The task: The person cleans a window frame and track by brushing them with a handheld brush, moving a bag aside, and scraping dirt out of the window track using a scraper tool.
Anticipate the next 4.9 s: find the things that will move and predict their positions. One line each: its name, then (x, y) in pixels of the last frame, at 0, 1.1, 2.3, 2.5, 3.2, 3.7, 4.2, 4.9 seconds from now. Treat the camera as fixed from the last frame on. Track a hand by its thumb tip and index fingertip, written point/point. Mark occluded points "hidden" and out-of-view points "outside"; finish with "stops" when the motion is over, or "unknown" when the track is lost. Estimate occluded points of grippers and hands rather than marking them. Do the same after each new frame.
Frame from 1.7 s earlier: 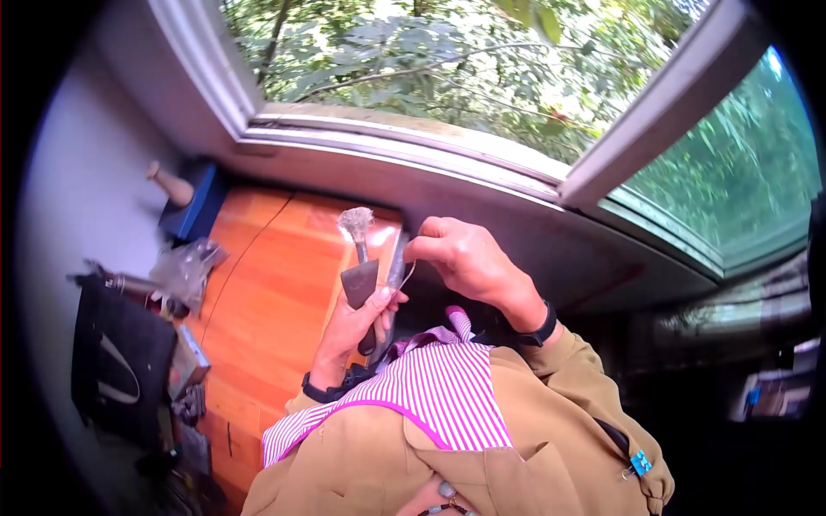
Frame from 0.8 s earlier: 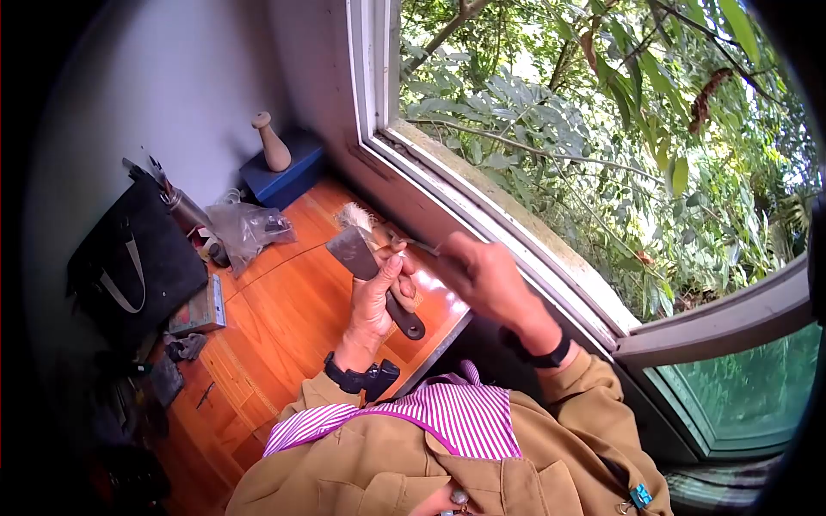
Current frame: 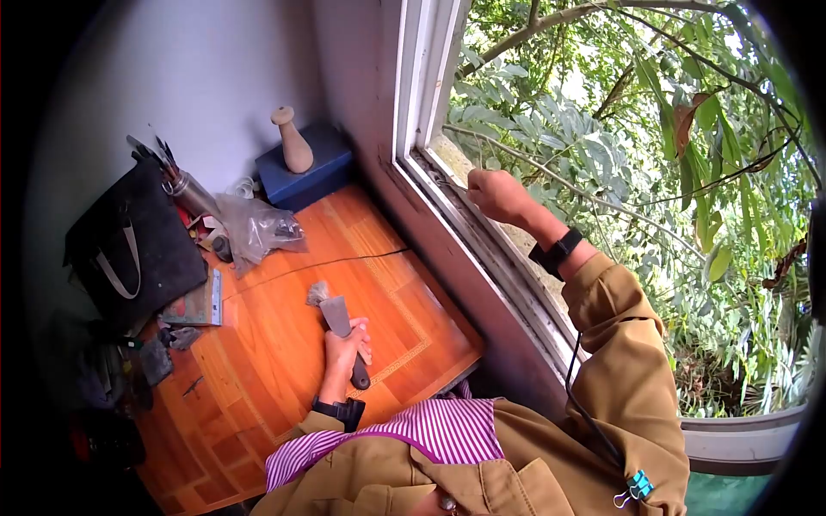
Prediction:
metal spoon: (452, 183) (461, 157) (459, 185) (447, 174) (425, 161) (524, 168) (464, 193) (429, 155)
right hand: (473, 192)/(475, 193) (483, 177)/(486, 178) (480, 181)/(488, 183) (480, 171)/(479, 173) (451, 179)/(455, 179) (537, 150)/(538, 151) (496, 196)/(491, 197) (457, 178)/(459, 176)

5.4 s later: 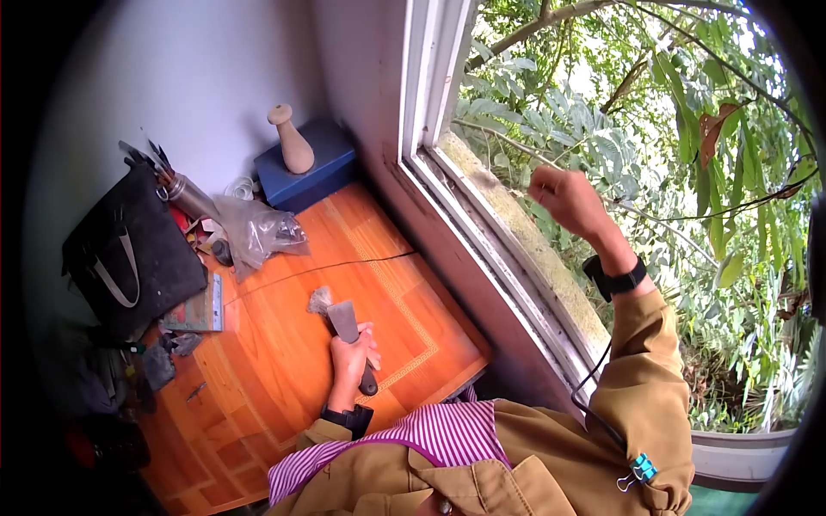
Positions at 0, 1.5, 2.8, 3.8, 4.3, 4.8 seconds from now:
metal spoon: (519, 192) (464, 163) (503, 136) (446, 156) (453, 202) (462, 159)
right hand: (534, 191)/(536, 192) (494, 165)/(492, 165) (512, 155)/(515, 161) (467, 176)/(469, 178) (479, 203)/(485, 205) (486, 182)/(486, 177)

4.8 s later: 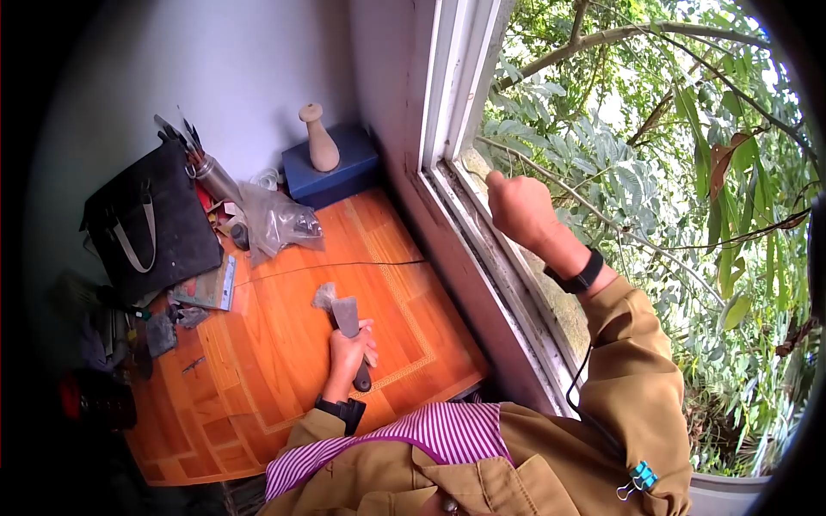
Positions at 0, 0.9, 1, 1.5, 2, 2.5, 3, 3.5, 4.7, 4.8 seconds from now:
metal spoon: (478, 174) (462, 152) (463, 163) (465, 150) (458, 167) (465, 163) (460, 166) (493, 217) (495, 218) (494, 231)
right hand: (498, 199)/(499, 194) (477, 167)/(482, 173) (478, 172)/(484, 179) (484, 161)/(485, 166) (480, 169)/(477, 173) (483, 173)/(489, 184) (478, 174)/(479, 176) (528, 226)/(523, 226) (517, 222)/(520, 226) (528, 237)/(522, 238)

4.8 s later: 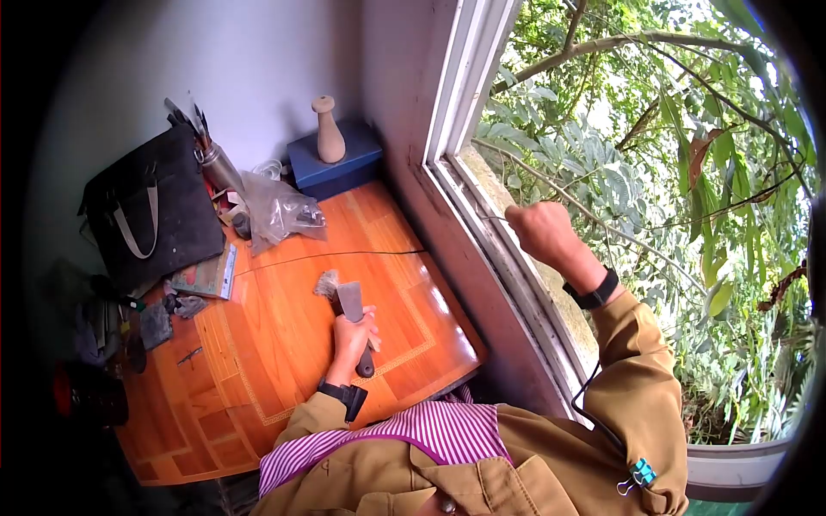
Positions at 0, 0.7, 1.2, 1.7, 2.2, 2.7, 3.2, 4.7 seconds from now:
metal spoon: (494, 218) (480, 196) (471, 182) (518, 143) (477, 148) (488, 109) (512, 194) (469, 181)
right hand: (525, 224)/(520, 225) (540, 178)/(541, 179) (493, 201)/(494, 199) (529, 159)/(532, 166) (489, 163)/(491, 174) (496, 128)/(497, 142) (534, 202)/(539, 204) (490, 197)/(490, 197)

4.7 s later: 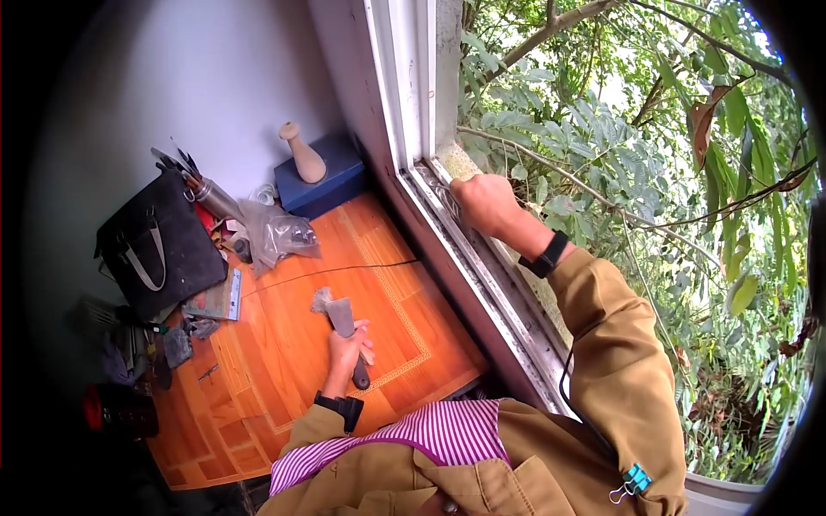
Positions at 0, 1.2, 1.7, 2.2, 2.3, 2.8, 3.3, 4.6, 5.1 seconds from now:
wooden-handled paintbrush: (323, 303) (346, 288) (396, 343) (473, 417) (500, 445) (637, 454) (629, 449) (616, 421) (589, 388)
metal scraper with dark handle: (347, 338) (361, 329) (395, 358) (426, 409) (427, 404) (393, 363) (389, 354) stops
metal spoon: (443, 187) hidden (409, 365) (441, 382) (444, 374) (399, 351) stops
left hand: (362, 328)/(367, 324) (380, 313)/(387, 307) (397, 337)/(415, 354) (434, 369)/(461, 392) (431, 364)/(457, 388) (404, 346)/(415, 362) (400, 338)/(409, 355) stops
right hand: (468, 200)/(468, 201) (536, 186)/(542, 189) (428, 400)/(426, 384) (454, 423)/(462, 407) (478, 431)/(488, 415) (654, 447)/(653, 445) (646, 429)/(647, 446) (615, 404)/(618, 422) (590, 362)/(591, 380)

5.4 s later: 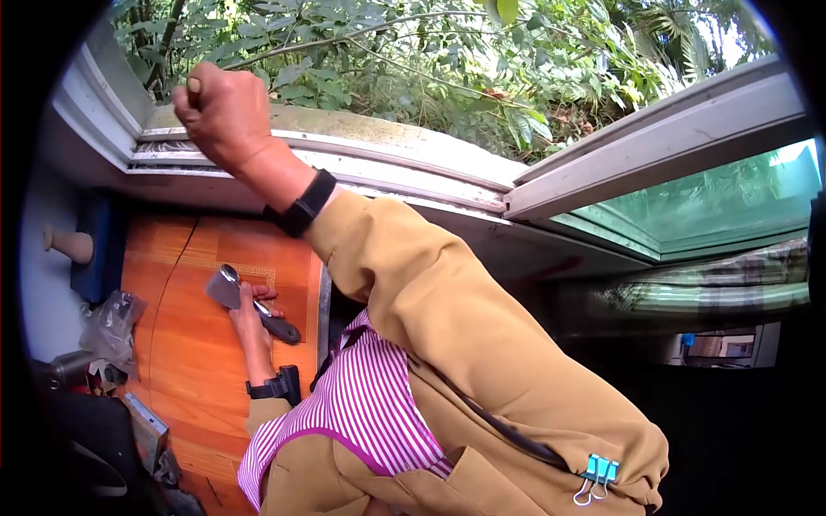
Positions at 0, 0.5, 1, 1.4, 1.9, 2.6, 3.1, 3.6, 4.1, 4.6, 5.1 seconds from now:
wooden-handled paintbrush: (195, 90) (478, 132) (515, 131) (498, 114) (352, 151) (232, 282) (239, 280) stops
metal scraper with dark handle: (249, 304) (248, 308) (250, 306) (248, 304) (243, 307) (231, 376) (260, 336) (291, 296) (312, 281) (300, 271) (344, 273)
metal spoon: (243, 288) (243, 290) (244, 291) (243, 287) (242, 291) (230, 358) (256, 315) (292, 249) (376, 256) (366, 256) (404, 287)
left hand: (242, 281)/(261, 290) (242, 282)/(259, 291) (240, 282)/(260, 292) (241, 280)/(260, 293) (239, 282)/(260, 292) (220, 356)/(249, 355) (258, 314)/(272, 289) (307, 274)/(325, 262) (336, 262)/(356, 242) (311, 249)/(344, 267) (358, 259)/(374, 238)
right hand: (183, 88)/(201, 99) (487, 113)/(491, 120) (537, 138)/(539, 153) (542, 127)/(548, 132) (341, 206)/(340, 189) (264, 309)/(241, 306) (304, 320)/(306, 314) (320, 268)/(312, 237) (364, 234)/(356, 243) (360, 225)/(357, 241) (358, 258)/(352, 265)

